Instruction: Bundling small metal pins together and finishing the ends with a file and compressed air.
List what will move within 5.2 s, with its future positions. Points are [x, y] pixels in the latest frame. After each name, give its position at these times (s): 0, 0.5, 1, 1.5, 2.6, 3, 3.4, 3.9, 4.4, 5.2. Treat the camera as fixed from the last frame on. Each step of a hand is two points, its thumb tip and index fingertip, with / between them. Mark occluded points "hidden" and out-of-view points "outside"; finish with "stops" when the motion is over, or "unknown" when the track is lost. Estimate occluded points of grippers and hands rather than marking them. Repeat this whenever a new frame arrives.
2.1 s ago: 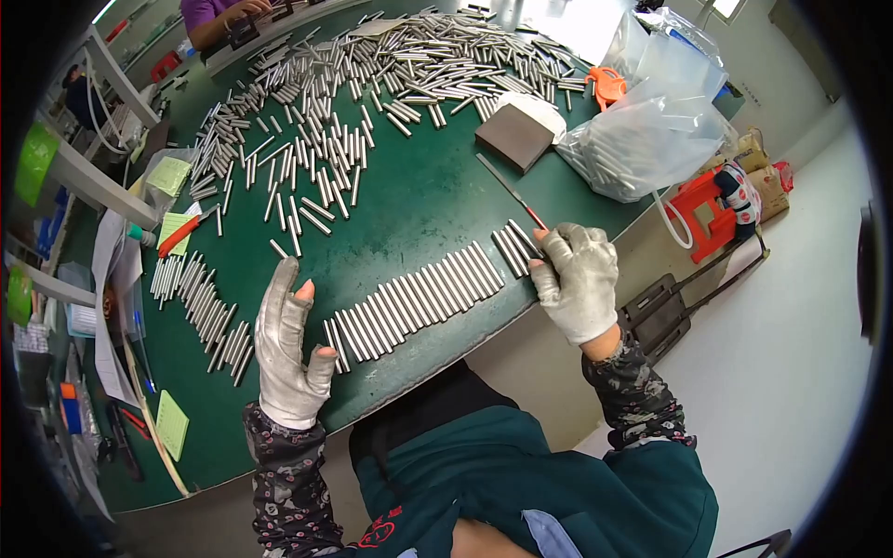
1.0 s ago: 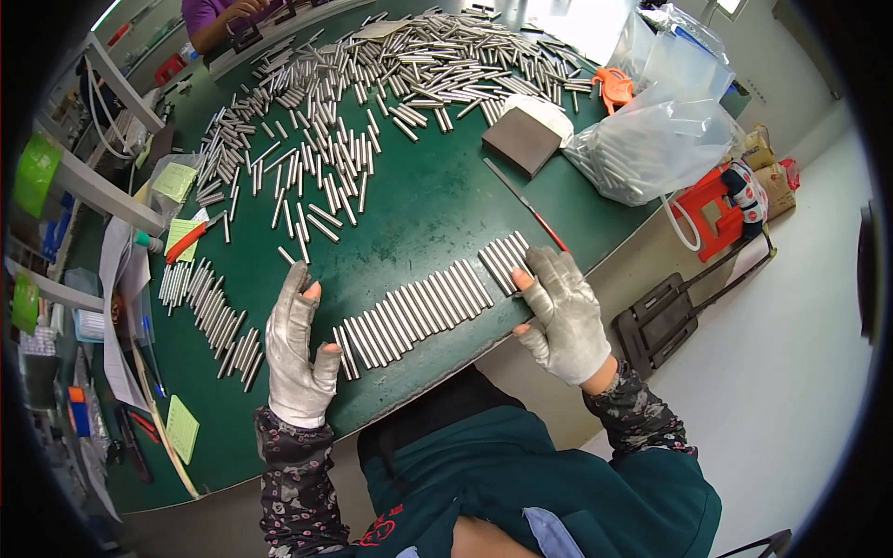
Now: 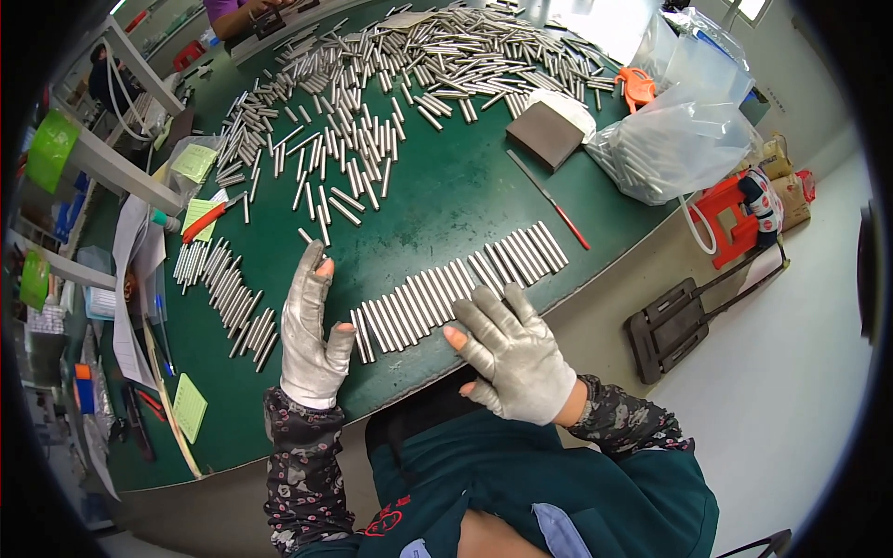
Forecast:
bunch of small metal pins: [456, 286] [452, 288] [455, 287] [447, 290] [477, 279] [476, 277] [475, 278] [463, 285] [446, 290] [427, 299]
left hand: [356, 334]/[326, 258] [356, 332]/[326, 258] [357, 328]/[328, 257] [362, 327]/[331, 256] [466, 350]/[466, 273] [475, 346]/[471, 271] [475, 333]/[465, 256] [335, 325]/[323, 298] [369, 364]/[356, 330] [425, 333]/[411, 305]
right hand: [468, 392]/[454, 328] [472, 392]/[456, 329] [458, 401]/[437, 342] [445, 410]/[416, 352] [494, 357]/[492, 303] unknown

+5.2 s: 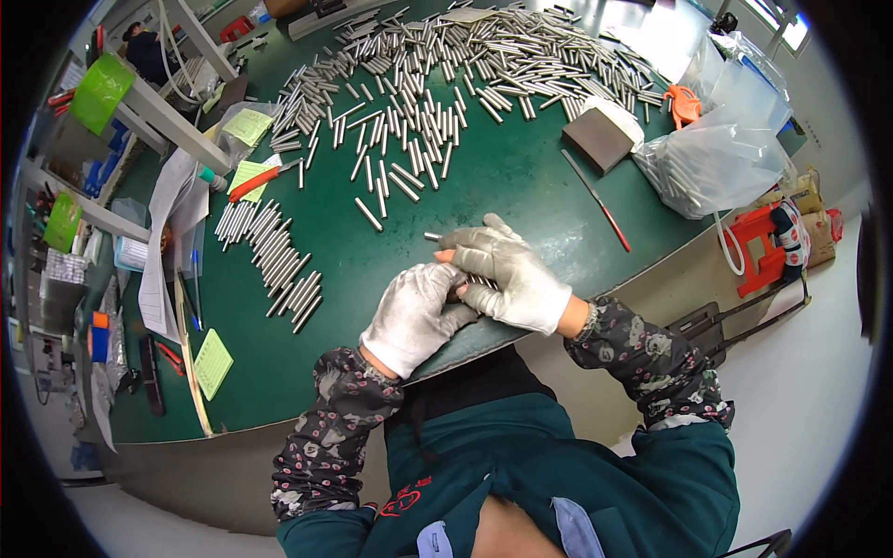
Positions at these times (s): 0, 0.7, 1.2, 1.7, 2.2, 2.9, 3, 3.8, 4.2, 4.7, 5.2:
bunch of small metal pins: [476, 279] [463, 283] [462, 287] [463, 317] [476, 373] [436, 400] [452, 398] [404, 294] [369, 261] [379, 254] [387, 248]
left hand: [469, 313]/[459, 283] [426, 254]/[429, 233] [434, 301]/[433, 290] [471, 415]/[499, 389] [450, 363]/[494, 333] [479, 394]/[483, 355] [474, 386]/[476, 347] [450, 318]/[452, 269] [409, 270]/[404, 228] [453, 273]/[436, 235] [446, 271]/[422, 218]
right hand: [467, 292]/[446, 257] [461, 309]/[451, 279] [457, 307]/[440, 264] [468, 339]/[449, 314] [463, 395]/[453, 362] [444, 464]/[402, 373] [447, 448]/[402, 367] [434, 316]/[350, 273] [389, 303]/[320, 211] [356, 251]/[378, 241] [357, 259]/[371, 228]

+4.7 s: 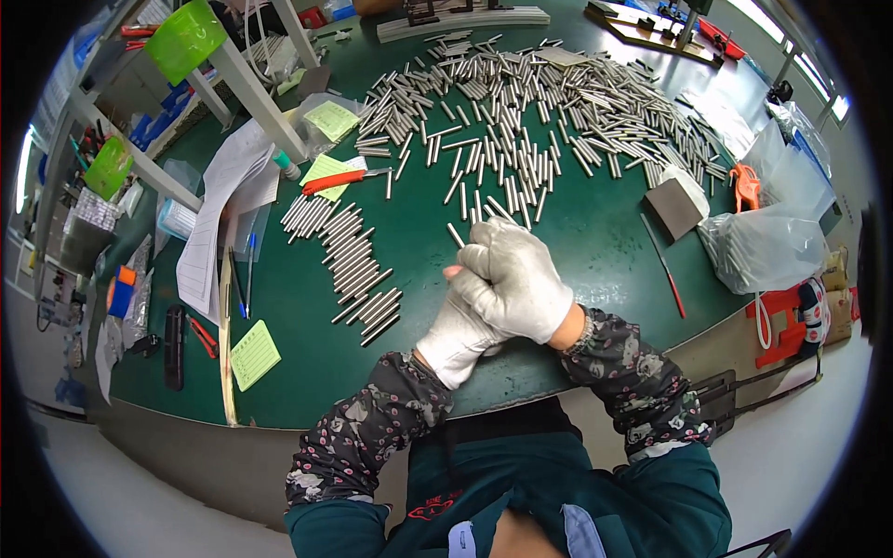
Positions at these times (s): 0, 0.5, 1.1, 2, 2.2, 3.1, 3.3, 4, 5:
left hand: [534, 315]/[522, 275] [518, 310]/[508, 256] [520, 313]/[505, 264] [507, 293]/[486, 247] [506, 301]/[488, 253] [510, 303]/[489, 248] [510, 302]/[488, 247] [500, 301]/[486, 254] [501, 302]/[487, 257]
right hand: [454, 279]/[473, 272] [450, 287]/[467, 259] [449, 295]/[449, 273] [499, 296]/[475, 255] [499, 301]/[482, 261] [496, 290]/[477, 252] [495, 289]/[477, 250] [495, 286]/[476, 247] [511, 268]/[484, 251]

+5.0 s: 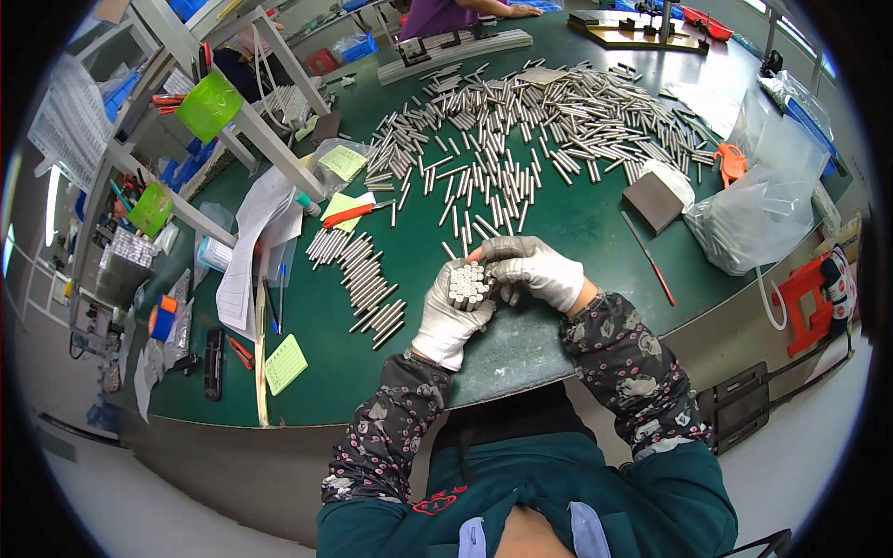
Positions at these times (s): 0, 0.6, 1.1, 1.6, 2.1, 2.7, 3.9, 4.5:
single metal pin: hidden hidden hidden [474, 245] [410, 274] [406, 290] stops
left hand: [493, 305]/[478, 267] [498, 309]/[483, 267] [499, 310]/[488, 272] [499, 297]/[484, 260] [506, 286]/[490, 252] [504, 289]/[488, 252] [496, 304]/[483, 265] [494, 302]/[479, 261]
right hand: [494, 273]/[472, 262] [493, 272]/[480, 264] [484, 271]/[482, 268] [476, 242]/[474, 238] [414, 249]/[412, 243] [431, 239]/[427, 230] [495, 263]/[486, 261] [493, 267]/[483, 263]

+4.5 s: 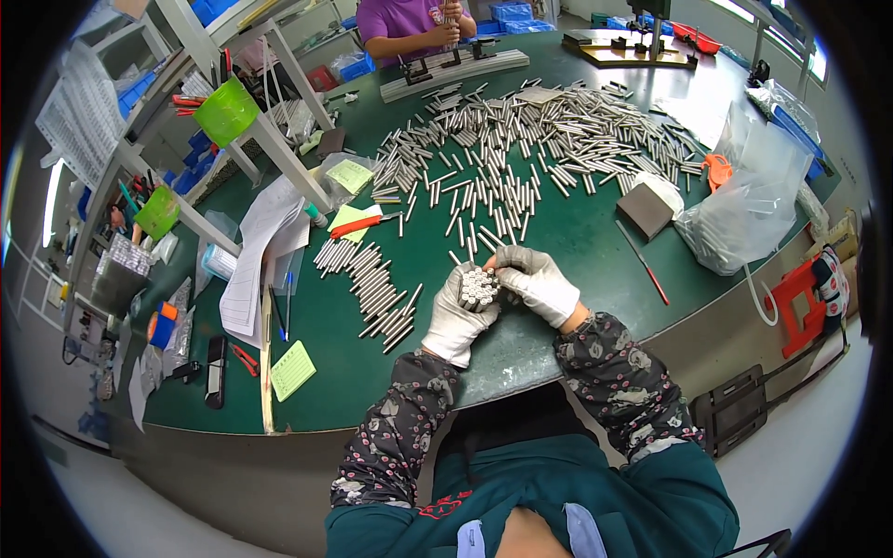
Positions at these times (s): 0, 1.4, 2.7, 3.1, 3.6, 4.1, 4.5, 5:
bunch of small metal pins: [477, 287] [478, 288] [480, 292] [478, 287] [475, 288] [475, 287] [478, 286] [499, 276]
single metal pin: hidden hidden hidden hidden hidden [481, 270] [485, 265] [380, 302]
left hand: [498, 308]/[483, 269] [498, 305]/[483, 275] [500, 305]/[488, 269] [498, 304]/[484, 272] [498, 306]/[483, 266] [497, 306]/[482, 268] [500, 302]/[486, 267] [495, 288]/[480, 264]
right hand: [498, 274]/[488, 271] [500, 278]/[487, 273] [495, 281]/[488, 270] [499, 267]/[494, 254] [484, 283]/[482, 269] [482, 281]/[485, 269] [483, 267]/[491, 255] [389, 299]/[385, 296]

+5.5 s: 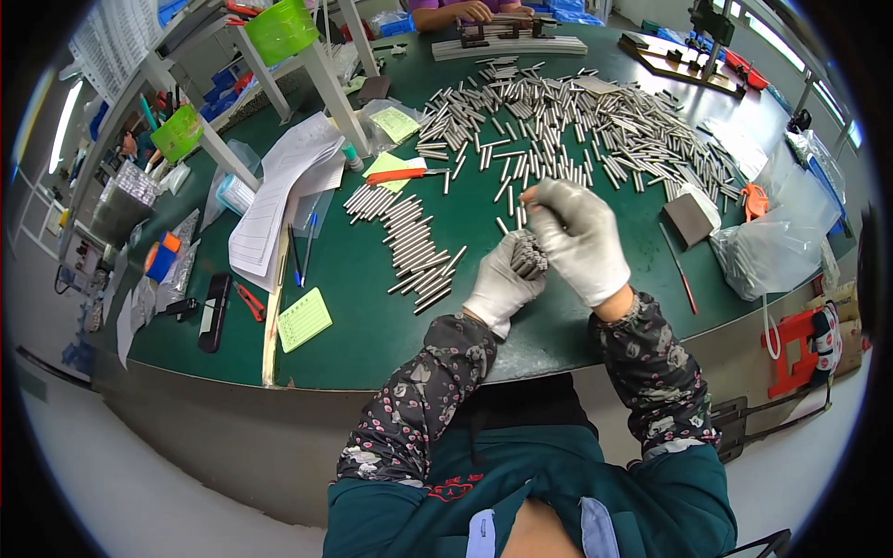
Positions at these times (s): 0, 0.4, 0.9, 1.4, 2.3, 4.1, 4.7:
left hand: [549, 275]/[541, 239] [542, 283]/[534, 243] [538, 286]/[533, 248] [539, 289]/[534, 251] [540, 289]/[534, 256] [536, 286]/[526, 243] [536, 287]/[526, 245]
right hand: [537, 211]/[530, 204] [553, 250]/[544, 245] [546, 253]/[539, 247] [546, 253]/[540, 248] [547, 252]/[540, 248] [541, 264]/[530, 245] [543, 260]/[531, 245]

